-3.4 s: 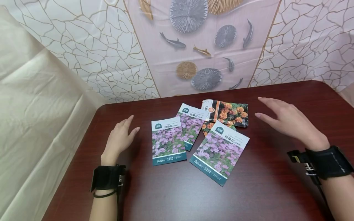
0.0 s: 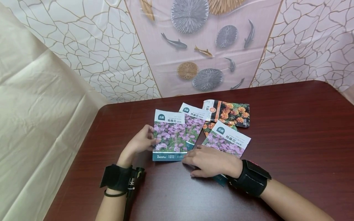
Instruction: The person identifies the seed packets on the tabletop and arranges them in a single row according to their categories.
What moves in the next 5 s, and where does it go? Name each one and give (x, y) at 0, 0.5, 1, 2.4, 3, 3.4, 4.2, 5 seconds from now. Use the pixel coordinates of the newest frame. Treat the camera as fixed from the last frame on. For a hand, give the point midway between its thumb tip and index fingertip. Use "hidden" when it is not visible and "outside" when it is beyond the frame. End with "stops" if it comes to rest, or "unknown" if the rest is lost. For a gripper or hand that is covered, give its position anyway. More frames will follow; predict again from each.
purple flower seed packet: (169, 135) (163, 130) (143, 126) (128, 133) (128, 133) (128, 134) stops
left hand: (161, 136) (154, 132) (134, 128) (121, 136) (121, 137) (122, 137) (135, 136) (147, 128)
right hand: (189, 168) (187, 159) (183, 160) (174, 173) (181, 159) (185, 156) (184, 163) (190, 146)

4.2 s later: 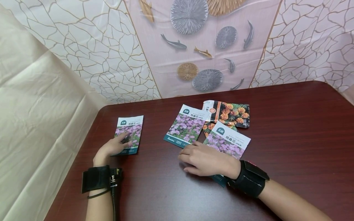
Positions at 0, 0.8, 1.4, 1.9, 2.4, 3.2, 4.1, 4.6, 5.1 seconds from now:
purple flower seed packet: (187, 126) (187, 126) (187, 126) (187, 126) (187, 126) (187, 125) (183, 122) (181, 113) (180, 113)
left hand: (135, 137) (147, 128) (161, 130) (168, 133) (170, 133) (173, 128) stops
right hand: (184, 163) (190, 146) (192, 146) (192, 153) (193, 155) (194, 156) (193, 149) (201, 133) (202, 130)

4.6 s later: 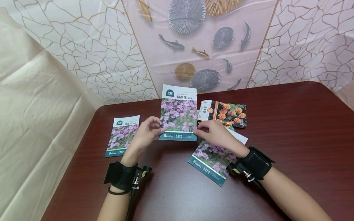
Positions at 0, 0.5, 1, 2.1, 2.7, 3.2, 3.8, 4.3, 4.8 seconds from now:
purple flower seed packet: (179, 113) (178, 113) (178, 113) (158, 126) (156, 131) stops
left hand: (167, 126) (168, 128) (167, 129) (149, 135) (146, 139) (147, 140) (171, 143) unknown
right hand: (199, 133) (200, 130) (199, 131) (194, 139) (191, 150) (189, 156) (189, 160) (190, 160) (191, 153)

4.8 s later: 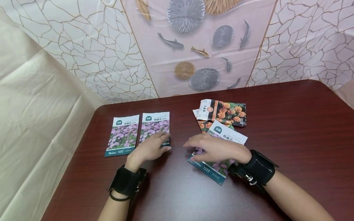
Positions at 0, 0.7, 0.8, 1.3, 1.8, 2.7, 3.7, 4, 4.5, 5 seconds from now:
purple flower seed packet: (218, 152) (218, 152) (218, 152) (218, 152) (218, 152) (219, 150) (214, 142) (213, 141) (209, 136) (199, 127)
left hand: (174, 140) (194, 145) (196, 146) (201, 148) (201, 153) (200, 153) (197, 145) (196, 145) (193, 142) (185, 135)
right hand: (190, 153) (214, 126) (218, 124) (234, 126) (244, 136) (244, 133) (242, 127) (239, 125) (233, 117) (230, 110)

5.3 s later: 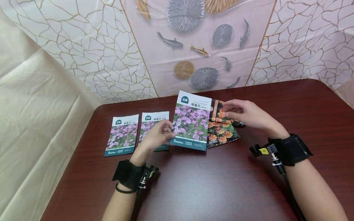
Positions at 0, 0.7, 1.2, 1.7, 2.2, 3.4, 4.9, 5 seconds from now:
purple flower seed packet: (191, 121) (177, 118) (176, 122) (180, 126) (182, 126) (186, 128) stops
orange marigold seed packet: (222, 112) (222, 112) (222, 112) (222, 112) (222, 112) (222, 112) (238, 108) (241, 107)
orange marigold seed packet: (217, 129) (217, 129) (217, 129) (217, 129) (217, 129) (217, 129) (229, 122) (231, 121)
left hand: (178, 131) (168, 129) (168, 131) (172, 133) (172, 133) (186, 147) unknown
right hand: (226, 109) (209, 124) (200, 140) (199, 147) (200, 149) (203, 149) (227, 129) (229, 129)

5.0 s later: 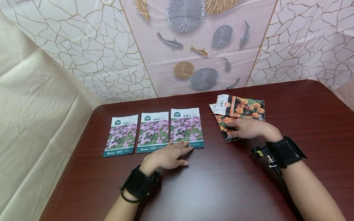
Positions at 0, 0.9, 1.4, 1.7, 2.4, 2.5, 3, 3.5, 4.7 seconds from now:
orange marigold seed packet: (241, 108) (268, 106) (268, 106) (268, 106) (268, 106) (268, 106) (268, 106) (269, 107) (260, 97)
orange marigold seed packet: (231, 122) (258, 118) (260, 120) stops
right hand: (228, 130) (250, 124) (254, 119) (262, 110) (292, 114) (292, 117) (291, 120) (292, 120) (290, 105)

